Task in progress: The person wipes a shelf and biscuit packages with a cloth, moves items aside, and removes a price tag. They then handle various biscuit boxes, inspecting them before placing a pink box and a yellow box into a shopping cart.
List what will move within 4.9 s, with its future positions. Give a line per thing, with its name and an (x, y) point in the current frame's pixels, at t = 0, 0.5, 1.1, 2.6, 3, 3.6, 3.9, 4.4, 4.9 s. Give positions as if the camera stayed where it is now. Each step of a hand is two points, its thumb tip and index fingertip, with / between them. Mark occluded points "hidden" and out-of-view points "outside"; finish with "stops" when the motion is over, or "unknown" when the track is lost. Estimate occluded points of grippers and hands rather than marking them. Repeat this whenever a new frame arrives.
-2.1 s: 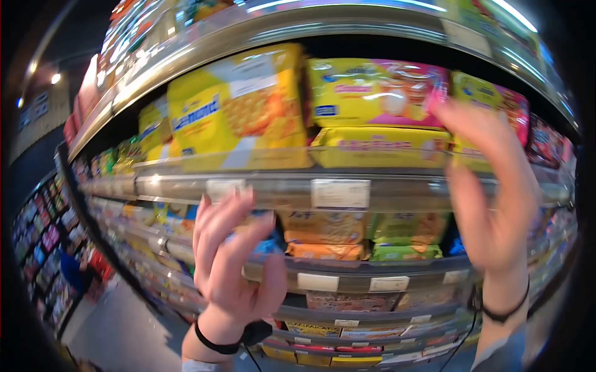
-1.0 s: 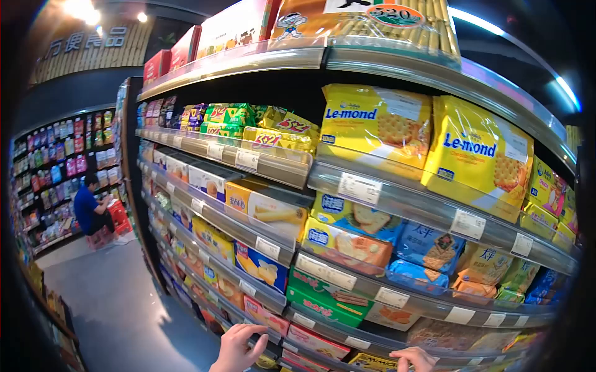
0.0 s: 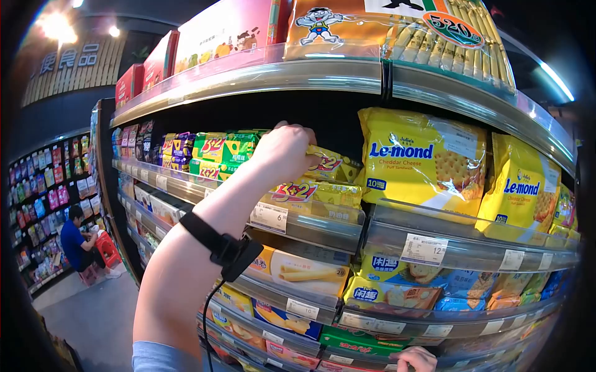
yellow 3+2 biscuit pack: (325, 164) (313, 150) (317, 156) (324, 161) stops
white price tag: (424, 249) (424, 249) (424, 249) (424, 249) (425, 249) (416, 252) (438, 216) (410, 237) (395, 243)
left hand: (315, 163)/(308, 148) (290, 144)/(284, 132) (285, 149)/(283, 136) (403, 258)/(401, 236) (406, 256)/(402, 237) (404, 271)/(402, 244) (401, 272)/(402, 244) (399, 271)/(403, 245) (392, 264)/(397, 249)
right hand: (402, 360)/(401, 358) (379, 357)/(374, 353) (381, 361)/(375, 356) (453, 262)/(454, 243) (450, 258)/(450, 240) (438, 253)/(435, 243) (460, 224)/(457, 222) (439, 231)/(436, 222) (427, 243)/(417, 234)

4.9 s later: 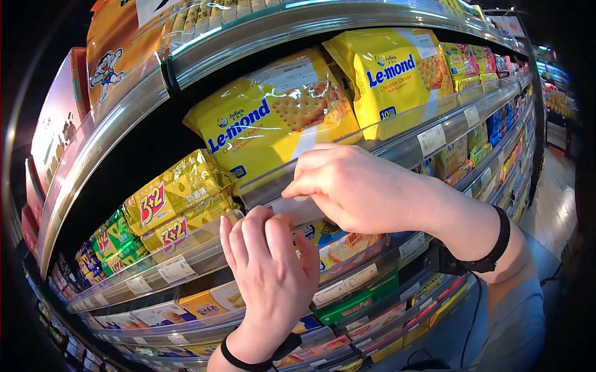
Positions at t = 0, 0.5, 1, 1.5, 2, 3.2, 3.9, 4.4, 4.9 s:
white price tag: (296, 210) (293, 217) (283, 209) (303, 189) (303, 189) hidden hidden hidden hidden
left hand: (296, 238)/(286, 224) (290, 241)/(283, 224) (302, 258)/(286, 221) (328, 366)/(332, 360) outside (532, 298)/(532, 294) (573, 224)/(575, 220) unknown
right hand: (312, 197)/(295, 195) (313, 203)/(295, 201) (329, 237)/(312, 212) (409, 288)/(396, 281) (456, 351)/(451, 347) unknown

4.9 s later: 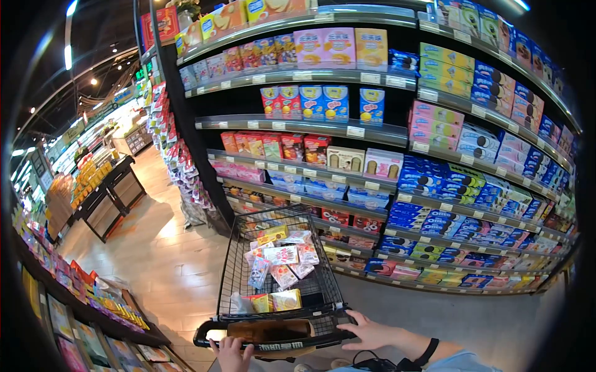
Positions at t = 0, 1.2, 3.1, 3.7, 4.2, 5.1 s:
black wire shopping cart: (277, 274) (207, 231) (179, 172) stops
blue cartoon robot biscuit box: (267, 52) (267, 52) (267, 52) (267, 52) (262, 54) (226, 136)
left hand: (253, 346)/(246, 341) (189, 303)/(180, 299) unknown
right hand: (345, 349)/(339, 326) (284, 255)/(285, 244) unknown

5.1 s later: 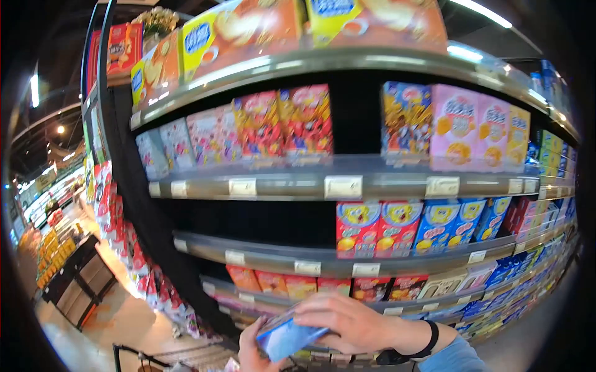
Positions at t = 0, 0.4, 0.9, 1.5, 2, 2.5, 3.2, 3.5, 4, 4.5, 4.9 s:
blue cartoon robot biscuit box: (292, 337) (278, 344) (264, 348) (272, 355) (272, 355) (273, 356) (273, 356) (273, 356) (272, 355) (261, 344) (261, 343)
left hand: (287, 351)/(260, 323) (265, 354)/(248, 335) (236, 354)/(231, 341) (232, 356)/(246, 351) (232, 356)/(248, 351) (233, 356)/(247, 351) (233, 356)/(248, 351) (233, 355)/(248, 351) (232, 354)/(247, 350) (253, 362)/(230, 343) (258, 363)/(230, 341)
right hand: (312, 341)/(297, 318) (294, 351)/(280, 315) (287, 357)/(268, 327) (281, 363)/(269, 336) (281, 363)/(269, 336) (282, 365)/(270, 337) (282, 365)/(270, 338) (282, 364)/(271, 337) (281, 364)/(270, 337) (288, 359)/(275, 340) (288, 357)/(279, 342)

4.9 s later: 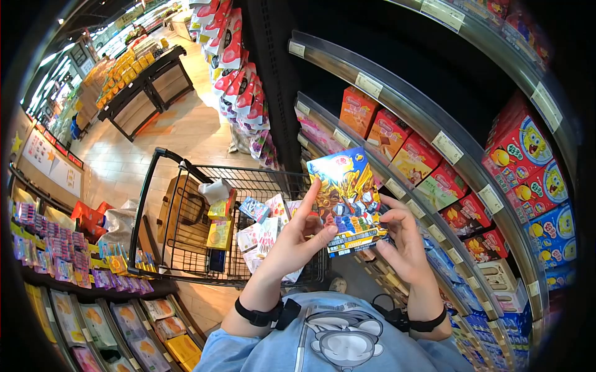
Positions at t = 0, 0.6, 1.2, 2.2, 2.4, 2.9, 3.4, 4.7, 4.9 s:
blue cartoon robot biscuit box: (347, 202) (367, 188) (330, 209) hidden hidden hidden hidden (241, 237) (241, 237)
pink Mini Puff box: hidden hidden hidden hidden hidden hidden hidden (407, 215) (379, 223)
left hand: (336, 230)/(316, 182) (348, 229)/(322, 176) (320, 230)/(314, 209) (396, 229)/(404, 205) (484, 228)/(501, 200) unknown
right hand: (379, 243)/(383, 218) (387, 238)/(407, 202) (367, 246)/(373, 221) (492, 250)/(490, 243) (547, 258)/(554, 246) unknown

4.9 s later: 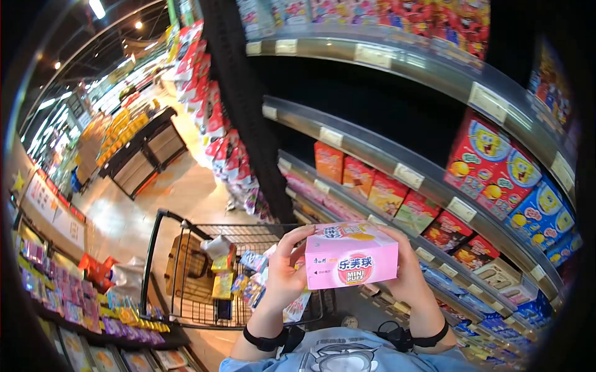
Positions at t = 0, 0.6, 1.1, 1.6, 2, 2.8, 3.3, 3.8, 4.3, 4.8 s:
pink Mini Puff box: (351, 256) (317, 254) (320, 261) (322, 263) (320, 263) (291, 270) (303, 266) hidden hidden hidden
left hand: (322, 261)/(311, 230) (281, 264)/(270, 237) (281, 249)/(284, 238) (276, 244)/(290, 248) unknown
right hand: (372, 269)/(380, 227) (331, 265)/(329, 230) (348, 243)/(345, 235) (347, 242)/(341, 240) (347, 242)/(340, 241) (310, 274)/(314, 252) (347, 294)/(356, 279) (473, 292)/(478, 269) unknown

